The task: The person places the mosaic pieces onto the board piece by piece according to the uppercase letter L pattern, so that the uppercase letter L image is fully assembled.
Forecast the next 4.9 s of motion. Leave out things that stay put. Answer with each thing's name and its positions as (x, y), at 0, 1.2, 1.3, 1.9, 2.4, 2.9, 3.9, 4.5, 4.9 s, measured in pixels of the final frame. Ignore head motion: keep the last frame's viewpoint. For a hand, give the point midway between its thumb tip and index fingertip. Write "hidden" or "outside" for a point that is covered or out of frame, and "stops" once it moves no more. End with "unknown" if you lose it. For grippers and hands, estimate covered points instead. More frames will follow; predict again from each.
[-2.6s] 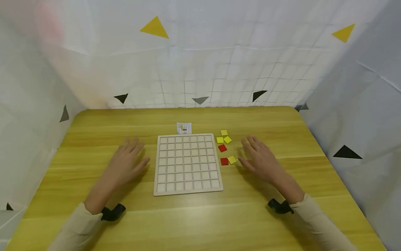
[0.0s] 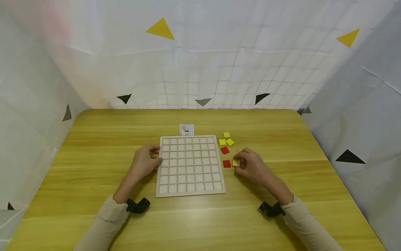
yellow square mosaic tile: (236, 163) (225, 158) (223, 158) (213, 157) (204, 158) (198, 156) (189, 149) (183, 148) (182, 148)
right hand: (239, 164) (228, 160) (226, 160) (216, 159) (207, 160) (201, 158) (191, 151) (185, 150) (184, 148)

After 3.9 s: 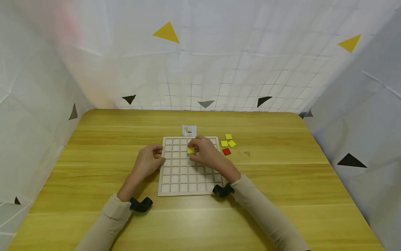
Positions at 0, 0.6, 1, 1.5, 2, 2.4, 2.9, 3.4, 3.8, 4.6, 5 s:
yellow square mosaic tile: (191, 150) (185, 149) stops
right hand: (193, 152) (188, 150) (187, 149) (186, 148) (186, 148) (185, 147) (192, 146) (207, 145) (220, 143) (237, 142) (237, 144)

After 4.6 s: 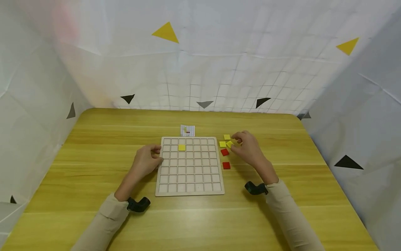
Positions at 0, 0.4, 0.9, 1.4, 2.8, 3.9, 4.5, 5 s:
yellow square mosaic tile: (230, 144) (230, 144) (230, 144) (231, 144) (230, 144) (208, 148) (196, 151) (188, 153)
right hand: (235, 143) (235, 144) (233, 145) (233, 144) (233, 145) (211, 150) (198, 152) (190, 154)

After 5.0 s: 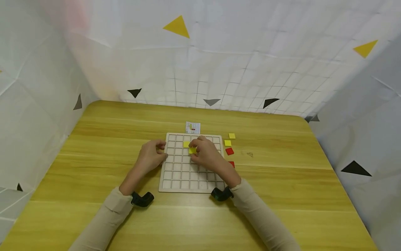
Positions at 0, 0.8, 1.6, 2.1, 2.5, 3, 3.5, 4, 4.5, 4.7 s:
right hand: (195, 152) (190, 152) (189, 152) (191, 150) (196, 146) (208, 140) (221, 137) (230, 135) (236, 134) (235, 136)

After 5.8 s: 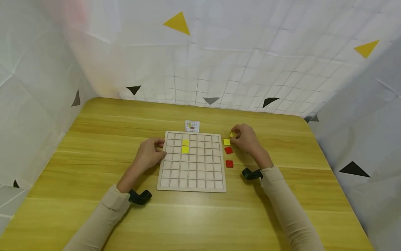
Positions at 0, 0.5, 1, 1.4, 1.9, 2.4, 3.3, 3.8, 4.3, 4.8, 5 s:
yellow square mosaic tile: (233, 135) (235, 134) (235, 134) (239, 140) (241, 148) (239, 157) (236, 171) (224, 173) (210, 168) (200, 164) (195, 162)
right hand: (236, 136) (237, 135) (236, 136) (241, 141) (243, 149) (242, 158) (239, 172) (227, 174) (212, 169) (201, 165) (197, 163)

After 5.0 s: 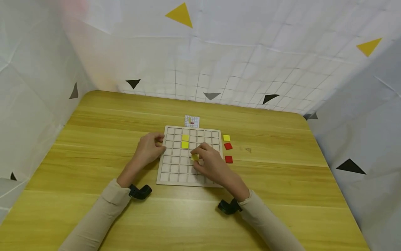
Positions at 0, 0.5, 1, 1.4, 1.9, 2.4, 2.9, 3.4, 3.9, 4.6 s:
yellow square mosaic tile: (195, 158) (187, 155) (185, 153) stops
right hand: (197, 158) (189, 155) (187, 153) (186, 153) (186, 153) (187, 154) (191, 155) (195, 157) (201, 160) (217, 167)

